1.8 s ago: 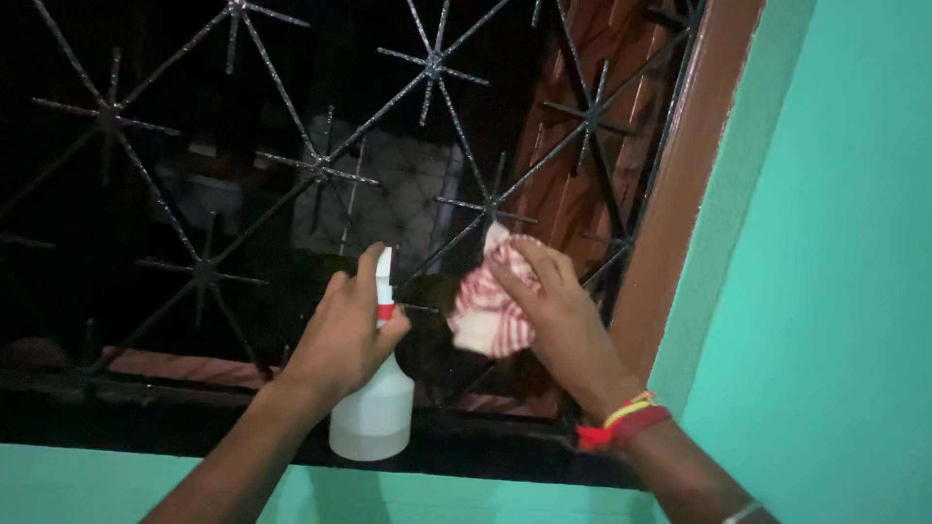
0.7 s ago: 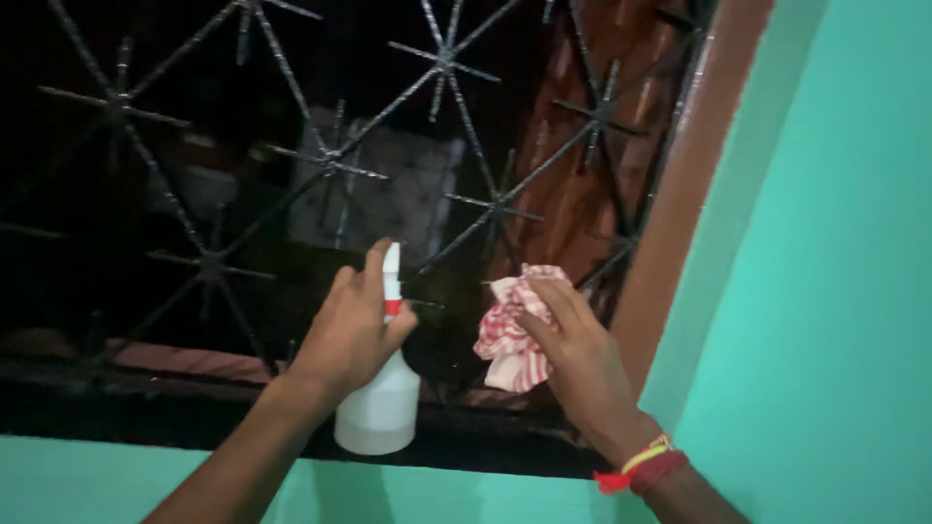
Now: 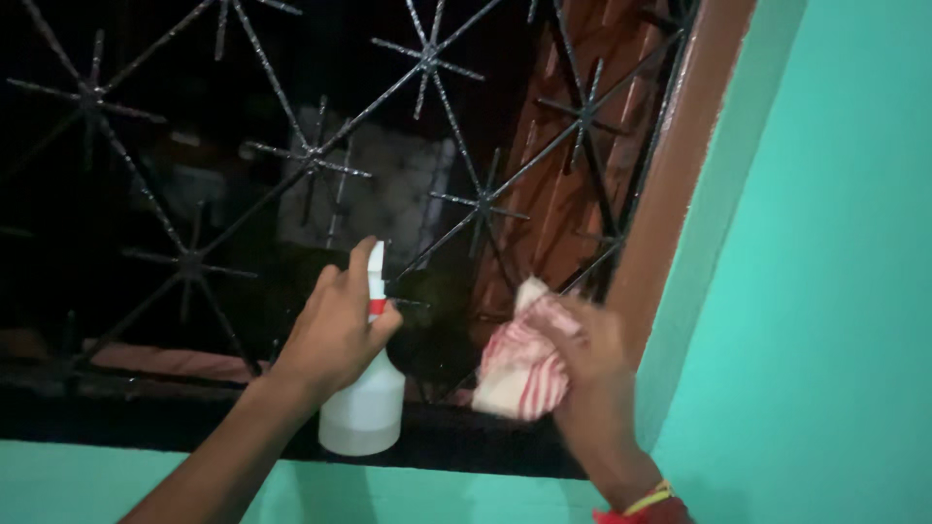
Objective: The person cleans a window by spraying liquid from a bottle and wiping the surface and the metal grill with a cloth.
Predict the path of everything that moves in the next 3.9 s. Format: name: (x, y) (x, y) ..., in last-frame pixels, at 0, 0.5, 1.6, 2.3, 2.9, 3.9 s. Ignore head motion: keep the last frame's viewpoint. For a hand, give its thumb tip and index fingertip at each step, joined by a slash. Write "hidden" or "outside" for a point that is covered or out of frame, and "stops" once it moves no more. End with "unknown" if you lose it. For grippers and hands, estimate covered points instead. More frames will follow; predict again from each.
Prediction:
white spray bottle: (366, 367) (366, 377) (367, 337) (429, 501) (411, 487) (300, 376)
red and white striped cloth: (524, 358) (480, 394) (474, 408) (518, 395) (511, 392) (489, 392)
left hand: (395, 311)/(365, 238) (394, 319)/(364, 243) (399, 272)/(375, 196) (435, 514)/(417, 417) (421, 513)/(394, 417) (344, 296)/(322, 217)
right hand: (547, 366)/(532, 316) (492, 412)/(488, 364) (493, 428)/(480, 376) (530, 400)/(541, 358) (501, 396)/(522, 353) (479, 402)/(495, 358)

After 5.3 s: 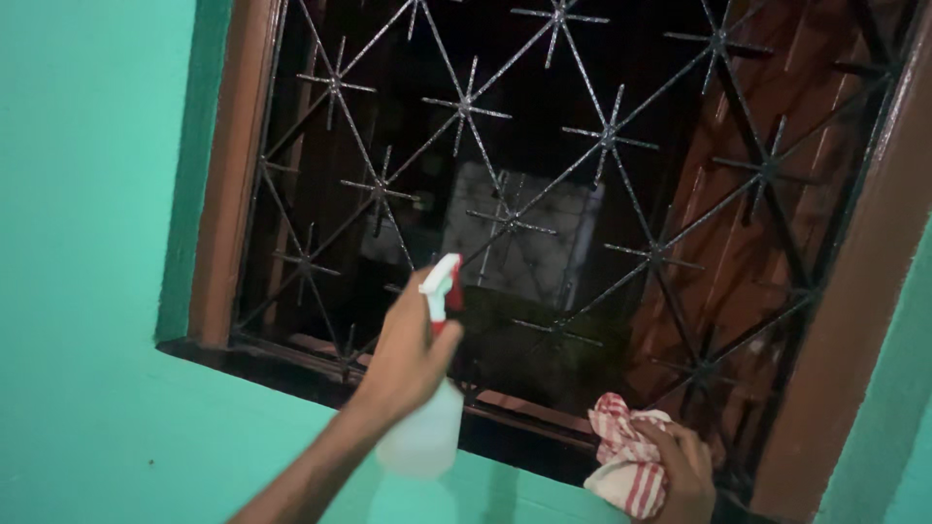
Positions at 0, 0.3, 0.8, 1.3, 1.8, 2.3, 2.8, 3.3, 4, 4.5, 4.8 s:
white spray bottle: (427, 386) (436, 330) (411, 342) (418, 355) (421, 347) (417, 351) stops
red and white striped cloth: (629, 456) (636, 467) (647, 411) (596, 432) (585, 436) (567, 436) (554, 432) (540, 444) (568, 444) (574, 446) (622, 422)
left hand: (455, 323)/(451, 267) (460, 283)/(443, 240) (444, 292)/(423, 238) (443, 294)/(421, 246) (446, 296)/(429, 250) (445, 299)/(427, 257) stops
right hand: (627, 468)/(638, 425) (635, 475)/(647, 435) (647, 412)/(665, 376) (623, 474)/(601, 414) (619, 474)/(598, 421) (605, 472)/(592, 426) (573, 462)/(566, 422) (560, 484)/(565, 431) (584, 478)/(588, 436) (593, 478)/(596, 430) (632, 450)/(650, 415)

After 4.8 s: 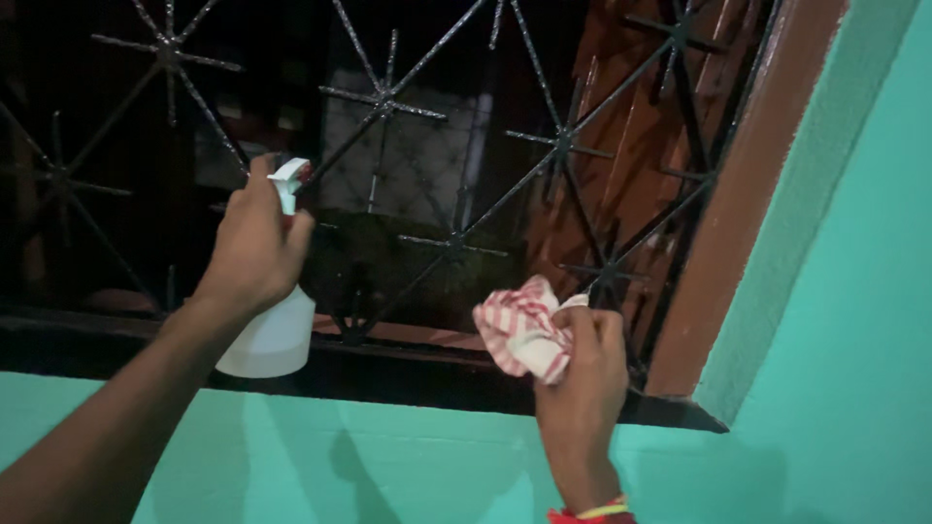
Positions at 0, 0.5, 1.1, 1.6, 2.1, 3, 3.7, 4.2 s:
red and white striped cloth: (524, 332) (487, 366) (483, 344) (535, 339) (524, 344) (453, 333) (467, 345) (468, 351)
right hand: (535, 358)/(551, 320) (522, 395)/(518, 345) (501, 367)/(505, 307) (555, 370)/(558, 308) (533, 366)/(554, 306) (496, 362)/(492, 287) (487, 344)/(488, 293) (464, 361)/(497, 293)

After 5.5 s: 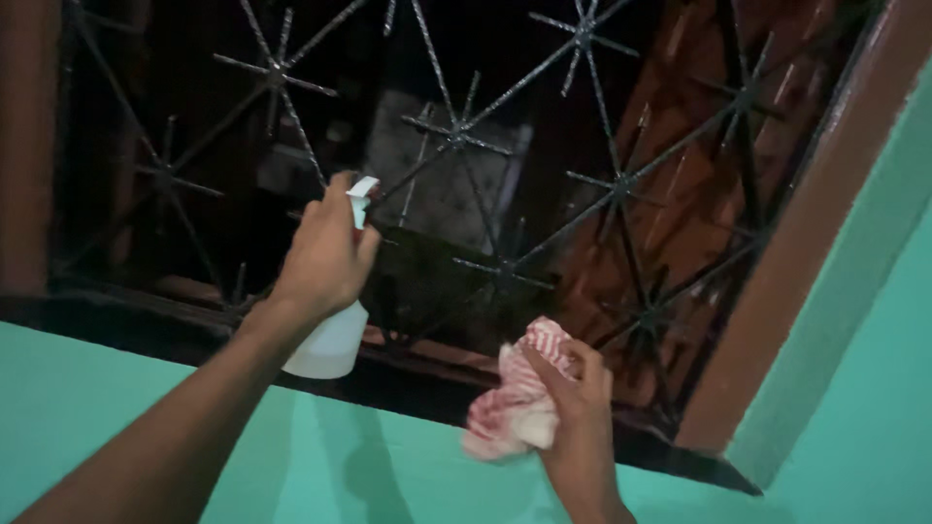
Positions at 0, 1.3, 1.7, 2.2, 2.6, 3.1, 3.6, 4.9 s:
red and white striped cloth: (520, 396) (492, 421) (487, 380) (497, 377) (566, 363) (545, 390) (535, 411) (504, 423)
right hand: (530, 411)/(541, 347) (496, 409)/(532, 361) (533, 415)/(538, 339) (530, 405)/(529, 329) (582, 392)/(598, 349) (581, 421)/(591, 372) (552, 448)/(572, 401) (533, 452)/(537, 379)

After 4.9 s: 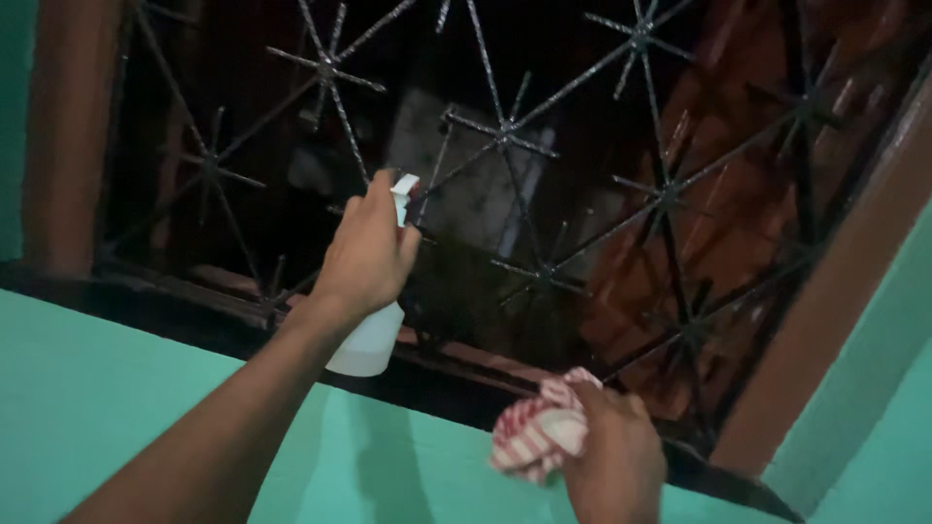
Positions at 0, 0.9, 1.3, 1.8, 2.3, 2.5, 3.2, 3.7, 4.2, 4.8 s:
white spray bottle: (373, 294) (381, 297) (381, 297) (382, 297) (384, 306) (388, 306) (393, 313) (383, 316) (381, 313) (394, 305)
red and white striped cloth: (542, 428) (490, 408) (596, 379) (555, 362) (549, 339) (556, 338) (536, 373) (519, 342) (513, 346) (529, 369)
left hand: (413, 235)/(390, 183) (421, 237)/(398, 178) (419, 236)/(399, 182) (422, 240)/(400, 183) (427, 242)/(409, 190) (431, 246)/(413, 194) (432, 246)/(411, 185) (426, 246)/(406, 190) (422, 248)/(398, 188) (440, 238)/(421, 179)
right hand: (571, 459)/(577, 385) (521, 414)/(514, 356) (619, 392)/(633, 349) (567, 391)/(582, 331) (541, 366)/(574, 309) (544, 357)/(570, 302) (555, 372)/(554, 329) (548, 367)/(532, 308) (521, 387)/(532, 313) (556, 365)/(567, 330)

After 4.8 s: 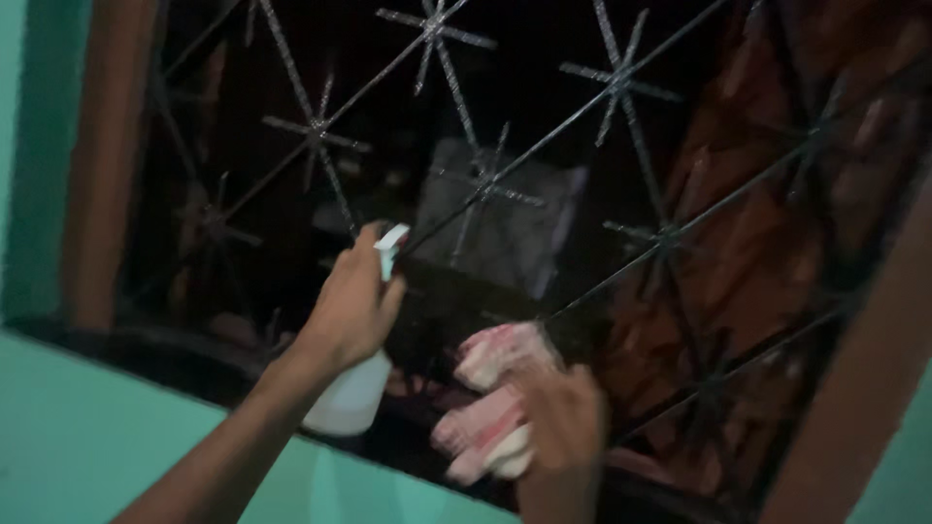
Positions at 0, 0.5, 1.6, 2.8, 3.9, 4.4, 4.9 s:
white spray bottle: (358, 348) (344, 346) (327, 348) (326, 358) (332, 358) stops
red and white striped cloth: (492, 402) (478, 400) (482, 392) (506, 352) (507, 368) (478, 377) (499, 335)
left hand: (399, 280)/(379, 225) (384, 274)/(361, 225) (364, 290)/(347, 238) (358, 289)/(334, 230) (368, 294)/(347, 237) stops
right hand: (520, 396)/(526, 360) (500, 406)/(496, 352) (503, 397)/(506, 347) (532, 336)/(536, 318) (552, 308)/(552, 249) (541, 331)/(530, 249) (505, 274)/(522, 233)

